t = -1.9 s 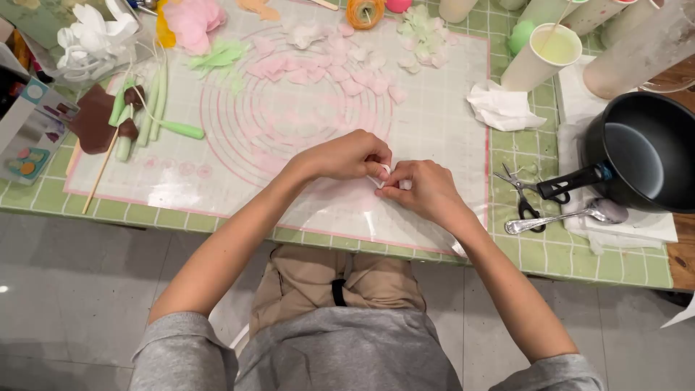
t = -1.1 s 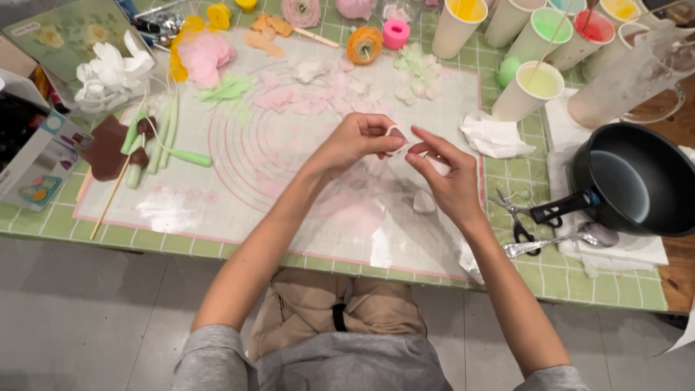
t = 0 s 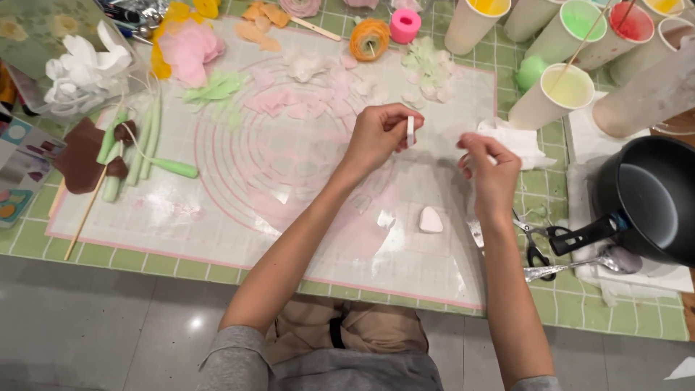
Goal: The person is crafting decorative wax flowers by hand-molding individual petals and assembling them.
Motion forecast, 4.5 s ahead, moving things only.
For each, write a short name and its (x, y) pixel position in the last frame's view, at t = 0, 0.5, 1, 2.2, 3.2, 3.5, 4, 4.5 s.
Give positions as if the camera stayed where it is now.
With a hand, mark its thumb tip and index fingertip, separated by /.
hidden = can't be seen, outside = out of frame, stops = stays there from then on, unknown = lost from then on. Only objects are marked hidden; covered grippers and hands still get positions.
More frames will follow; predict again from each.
white petal-shaped outline cutter: (410, 130) (443, 201) stops
white petal mold, convex half: (430, 220) (430, 220) (430, 220) (430, 220) (432, 211) (439, 143) (438, 147) (447, 151)
white petal mold, concave half: hidden (454, 173) (438, 167) (438, 155) (464, 139) (453, 151) (446, 147) (452, 158)
thin pale pink wax petal: (414, 131) (436, 138) (436, 163) (438, 149) (464, 138) (453, 147) hidden hidden
left hand: (413, 121)/(421, 123) (430, 130)/(437, 129) (431, 159)/(427, 157) (438, 149)/(431, 136) (425, 223)/(436, 206) (437, 158)/(445, 125) (435, 163)/(446, 128) (440, 155)/(442, 139)
right hand: (469, 139)/(461, 139) (449, 145)/(443, 147) (454, 148)/(438, 146) (453, 145)/(437, 132) (485, 141)/(465, 128) (467, 144)/(442, 134) (446, 150)/(439, 132) (453, 154)/(450, 132)

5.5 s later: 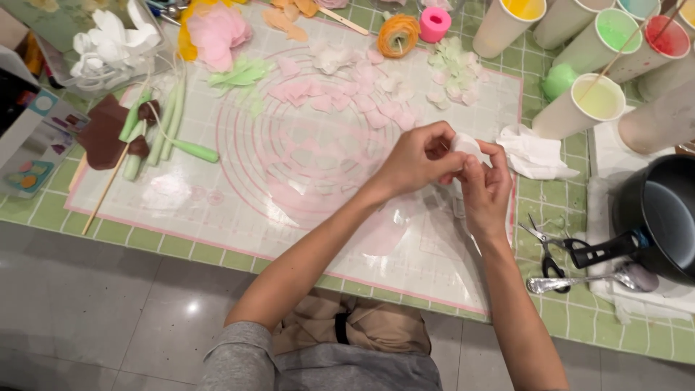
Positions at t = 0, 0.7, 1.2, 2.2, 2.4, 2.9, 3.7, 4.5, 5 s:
white petal-shaped outline cutter: (458, 209) (458, 209) (458, 209) (458, 209) (458, 209) (458, 209) (458, 209) (346, 202) (269, 197)
white petal mold, convex half: (465, 147) (463, 150) (467, 140) (441, 184) stops
white petal mold, concave half: (470, 153) (471, 156) (475, 148) (478, 156) (481, 160) (473, 153) (489, 163) (506, 161) (439, 177)
thin pale pink wax petal: hidden hidden hidden (478, 151) (483, 154) (461, 143) hidden hidden hidden
left hand: (464, 156)/(456, 156) (473, 158)/(453, 160) (462, 160)/(466, 125) (470, 158)/(482, 133) (470, 161)/(488, 144) (456, 135)/(456, 129) (255, 77)/(269, 61) (450, 214)/(473, 212) (286, 201)/(265, 186)
right hand: (470, 158)/(470, 143) (475, 158)/(470, 147) (496, 141)/(468, 134) (505, 149)/(480, 136) (503, 149)/(479, 141) (502, 141)/(470, 135) (512, 149)/(495, 138) (535, 141)/(519, 139) (409, 170)/(406, 159)

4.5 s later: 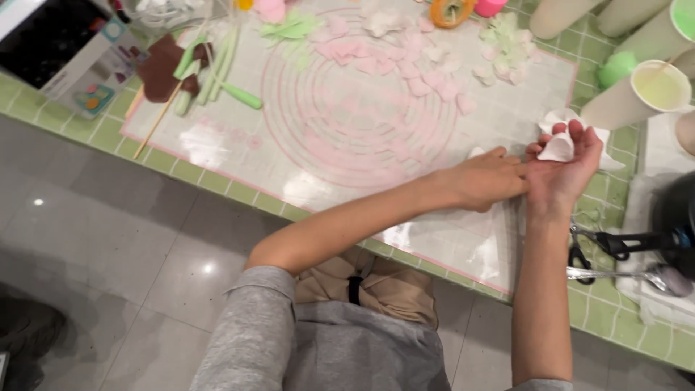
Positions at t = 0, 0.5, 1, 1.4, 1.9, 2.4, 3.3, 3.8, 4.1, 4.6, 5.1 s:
white petal-shaped outline cutter: (398, 163) (323, 147) (330, 159) stops
white petal mold, concave half: (557, 148) (489, 150) (372, 173) (369, 168) (367, 167) (364, 163) (370, 167) (374, 170) (373, 176) stops
left hand: (490, 194)/(515, 195) (334, 155)/(316, 139) (339, 166)/(323, 150) (320, 168)/(323, 144) (320, 169)/(327, 149) (326, 161)/(318, 165) (321, 159)/(321, 161) (324, 166)/(319, 139) (333, 181)/(329, 155) (330, 182)/(328, 154) (332, 174)/(327, 156)
right hand: (593, 130)/(575, 126) (458, 140)/(457, 129) (345, 181)/(345, 160) (340, 178)/(344, 149) (337, 175)/(346, 157) (335, 176)/(345, 165) (334, 172)/(345, 160) (344, 184)/(344, 147) (343, 190)/(347, 158) (342, 190)/(345, 150) (340, 176)/(343, 163)

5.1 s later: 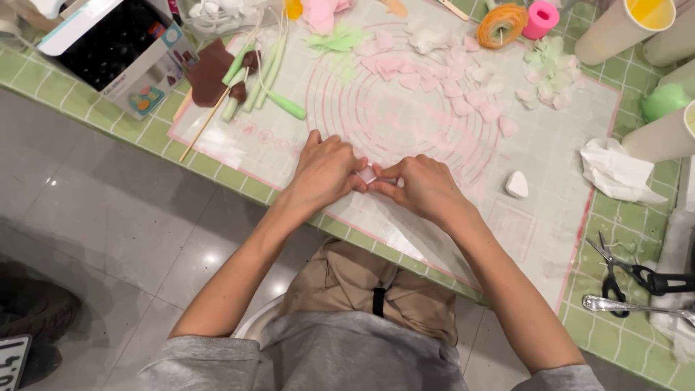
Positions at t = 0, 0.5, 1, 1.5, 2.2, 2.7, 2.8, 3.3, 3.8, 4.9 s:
white petal-shaped outline cutter: (367, 175) (368, 170) (367, 171) (361, 177) (358, 156) (359, 161) (362, 161) (362, 159) (359, 163) (587, 187)
white petal mold, concave half: (403, 190) (401, 191) (399, 191) (400, 187) (407, 181) (401, 177) (401, 176) (397, 174) (394, 173) (597, 232)
thin pale pink wax petal: hidden hidden hidden (364, 178) (362, 159) (363, 163) (364, 161) (364, 159) (361, 163) (576, 187)
left hand: (364, 187)/(361, 168) (362, 174)/(354, 179) (359, 182)/(362, 167) (354, 187)/(363, 166) (357, 160)/(357, 158) (356, 164)/(360, 157) (351, 166)/(363, 152) (353, 165)/(360, 144) (358, 165)/(358, 144) (578, 179)/(577, 176)
right hand: (373, 189)/(376, 175) (383, 184)/(381, 183) (369, 199)/(373, 158) (372, 198)/(376, 163) (374, 183)/(373, 161) (372, 175)/(372, 157) (371, 174)/(371, 156) (363, 172)/(362, 158) (362, 170)/(362, 170) (571, 202)/(592, 184)

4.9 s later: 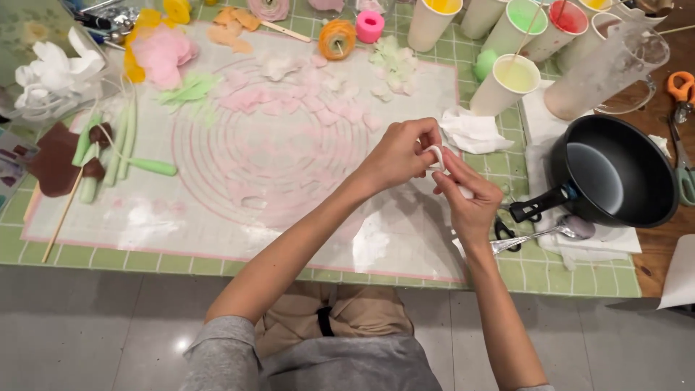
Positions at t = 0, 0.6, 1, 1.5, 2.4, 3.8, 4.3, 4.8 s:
white petal-shaped outline cutter: (434, 159) (420, 140) (412, 178) (392, 209) stops
white petal mold, convex half: (400, 167) (400, 167) (400, 167) (400, 167) (400, 167) (407, 123) (412, 130) (419, 124)
white petal mold, concave half: (465, 191) (453, 165) (454, 152) (434, 148) (405, 137) (426, 128) (421, 136) (420, 132)
thin pale pink wax petal: (437, 160) (427, 146) (449, 114) (415, 121) (404, 135) (426, 127) hidden hidden
left hand: (434, 153)/(432, 151) (422, 135)/(432, 136) (408, 174)/(424, 173) (410, 121)/(408, 122) (400, 129)/(390, 132) (407, 142)/(408, 112) (409, 150)/(412, 118) (414, 136)/(410, 117)
right hand: (438, 173)/(446, 153) (431, 151)/(425, 148) (455, 128)/(447, 127) (419, 133)/(412, 131) (425, 120)/(397, 123) (445, 121)/(423, 115) (438, 121)/(411, 119) (419, 132)/(421, 108)

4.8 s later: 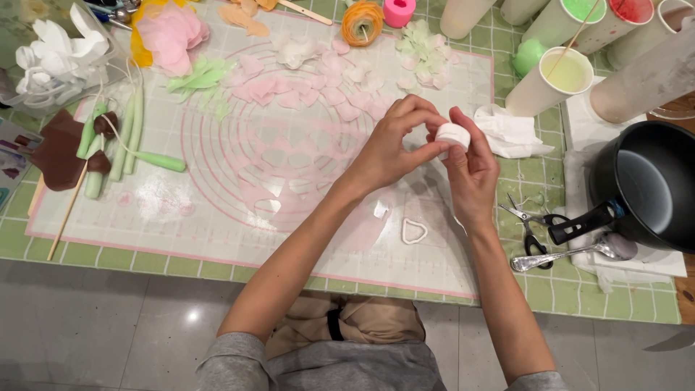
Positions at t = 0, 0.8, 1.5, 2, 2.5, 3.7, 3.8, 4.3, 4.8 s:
white petal mold, convex half: (453, 134) (447, 139) (446, 145) (447, 142) (445, 149) (427, 163) stops
white petal mold, concave half: (453, 142) (453, 144) (453, 148) (456, 144) (455, 149) (475, 133) (466, 137) (457, 148) (461, 169)
thin pale pink wax petal: hidden hidden hidden hidden hidden (474, 131) (465, 135) (435, 124) (432, 136)
left hand: (446, 149)/(442, 126) (447, 143)/(437, 137) (448, 152)/(442, 137) (448, 161)/(445, 134) (441, 147)/(441, 140) (429, 165)/(438, 134) (436, 135)/(443, 118) (429, 123)/(423, 124) (428, 131)/(419, 139)
right hand: (451, 143)/(455, 113) (457, 145)/(444, 130) (461, 147)/(445, 132) (463, 145)/(446, 128) (459, 148)/(443, 134) (501, 135)/(477, 115) (487, 139)/(467, 122) (478, 140)/(462, 127) (437, 151)/(441, 144)

